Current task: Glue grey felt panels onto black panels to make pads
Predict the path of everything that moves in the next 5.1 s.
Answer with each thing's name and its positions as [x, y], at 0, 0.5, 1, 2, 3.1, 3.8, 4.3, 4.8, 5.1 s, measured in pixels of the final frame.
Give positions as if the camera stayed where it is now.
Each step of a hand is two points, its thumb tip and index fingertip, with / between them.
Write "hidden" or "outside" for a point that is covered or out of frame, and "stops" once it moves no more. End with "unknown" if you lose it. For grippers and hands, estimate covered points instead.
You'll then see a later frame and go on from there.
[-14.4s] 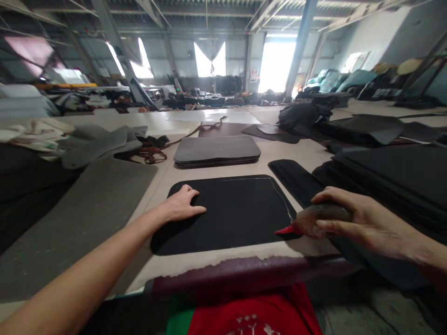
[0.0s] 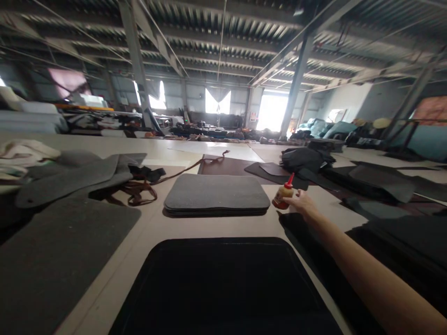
glue bottle with red nozzle: [284, 195] [268, 224] [212, 330] outside outside outside outside outside outside

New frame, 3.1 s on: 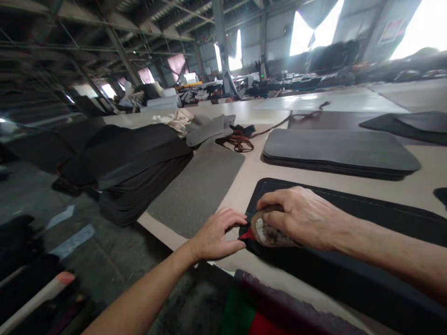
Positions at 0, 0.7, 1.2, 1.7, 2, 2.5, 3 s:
glue bottle with red nozzle: [271, 230] [295, 224] [294, 228] [282, 231] [283, 232] [289, 229] [377, 261]
left hand: [245, 245]/[249, 228] [231, 245]/[248, 236] [242, 240]/[248, 237] [251, 246]/[245, 236] [250, 246]/[244, 234] [249, 246]/[243, 234] [247, 241]/[243, 233]
right hand: [270, 210]/[258, 215] [293, 206]/[281, 206] [291, 211]/[280, 210] [281, 214]/[270, 216] [281, 213]/[270, 213] [289, 210]/[277, 216] [366, 233]/[349, 241]

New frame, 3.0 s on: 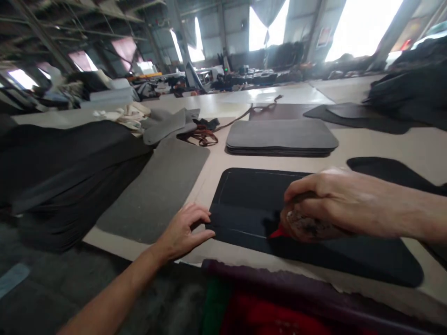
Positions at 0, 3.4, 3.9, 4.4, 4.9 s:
grey felt panel: [159, 189] [159, 189] [159, 189] [157, 182] [154, 179]
left hand: [213, 232]/[209, 225] [151, 227]/[153, 231] [159, 230]/[162, 231] [166, 218]/[158, 229] [160, 216]/[154, 226]

